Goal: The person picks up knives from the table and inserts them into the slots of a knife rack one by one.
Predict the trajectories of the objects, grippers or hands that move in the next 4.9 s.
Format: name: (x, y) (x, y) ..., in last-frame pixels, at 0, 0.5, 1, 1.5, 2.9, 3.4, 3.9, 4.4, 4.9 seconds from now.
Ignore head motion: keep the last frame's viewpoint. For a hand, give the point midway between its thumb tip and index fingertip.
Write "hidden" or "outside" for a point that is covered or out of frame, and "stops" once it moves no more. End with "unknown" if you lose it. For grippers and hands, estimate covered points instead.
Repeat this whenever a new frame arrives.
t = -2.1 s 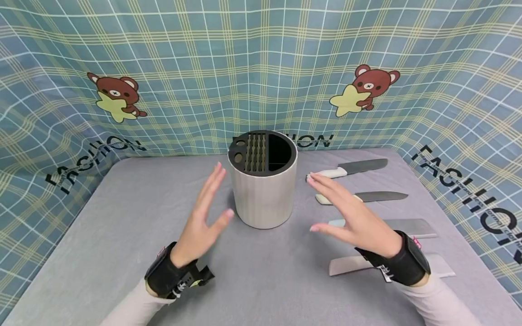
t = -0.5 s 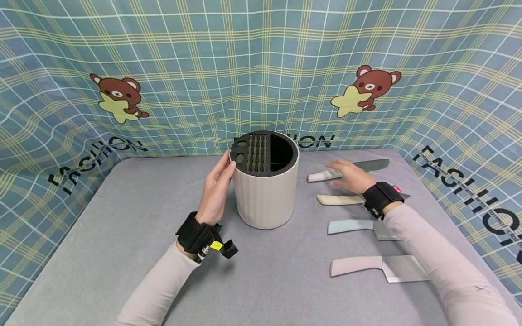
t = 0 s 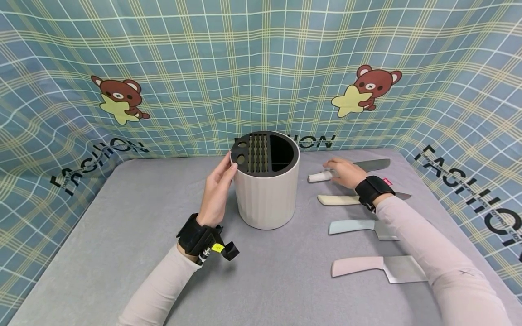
white-handled knife: (349, 169) (349, 169) (349, 169) (350, 168) (359, 141) (360, 127) (363, 122) (369, 114) (373, 105)
right hand: (329, 174) (328, 175) (328, 175) (329, 172) (353, 132) (359, 117) (374, 103) (388, 93) (399, 85)

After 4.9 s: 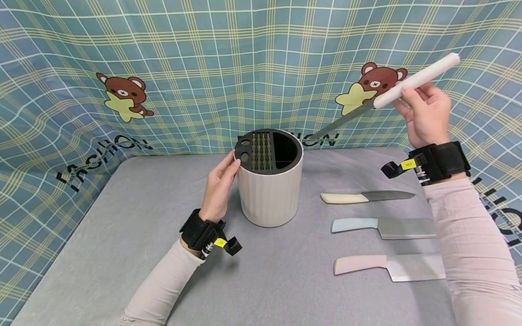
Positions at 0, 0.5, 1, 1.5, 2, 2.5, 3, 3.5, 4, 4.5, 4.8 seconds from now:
white-handled knife: (378, 102) (382, 92) (368, 91) (349, 93) (336, 95) (330, 90) (318, 82) (304, 84) (286, 101) (268, 122) (262, 131)
right hand: (405, 82) (412, 75) (398, 72) (377, 73) (363, 73) (355, 64) (340, 50) (324, 49) (300, 69) (273, 98) (264, 108)

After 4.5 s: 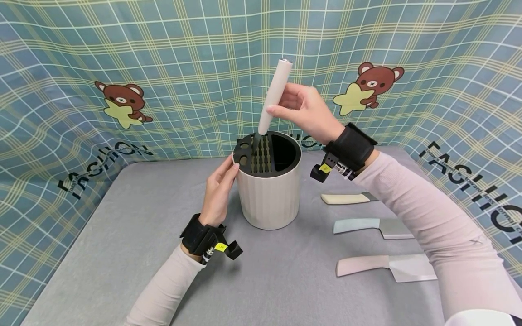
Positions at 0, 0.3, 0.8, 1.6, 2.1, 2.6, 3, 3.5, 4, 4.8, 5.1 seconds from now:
white-handled knife: (264, 125) (259, 134) (254, 146) stops
right hand: (269, 101) (260, 111) (253, 129) (248, 131) (245, 132) (242, 133) (247, 130) (268, 112) (300, 126) (328, 166) (330, 179)

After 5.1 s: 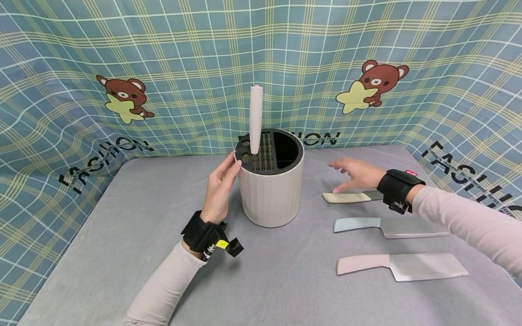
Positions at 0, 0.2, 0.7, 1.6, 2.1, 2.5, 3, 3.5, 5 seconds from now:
cream-handled knife: (368, 196) (368, 196) (368, 196) (355, 197) (359, 191) (357, 184) (355, 178) (355, 174) (354, 139)
right hand: (332, 178) (334, 186) (339, 197) (345, 202) (344, 193) (341, 184) (340, 177) (338, 170) (354, 123)

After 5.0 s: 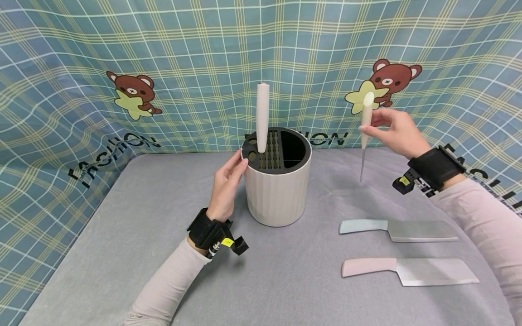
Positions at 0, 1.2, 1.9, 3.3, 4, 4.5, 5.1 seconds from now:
cream-handled knife: (365, 139) (363, 120) (364, 104) (335, 101) (318, 95) (304, 97) (284, 107)
right hand: (364, 123) (381, 102) (391, 86) (362, 81) (337, 70) (319, 71) (292, 83)

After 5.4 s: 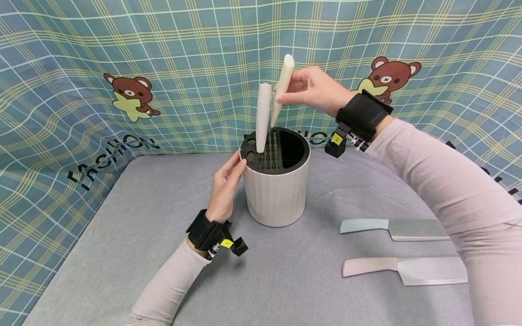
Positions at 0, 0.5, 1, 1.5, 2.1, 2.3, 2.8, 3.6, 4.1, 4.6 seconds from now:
cream-handled knife: (274, 120) (267, 132) (265, 136) stops
right hand: (277, 95) (267, 111) (262, 117) (262, 118) (267, 112) (269, 110) (281, 107) (324, 131) (335, 153) (339, 173)

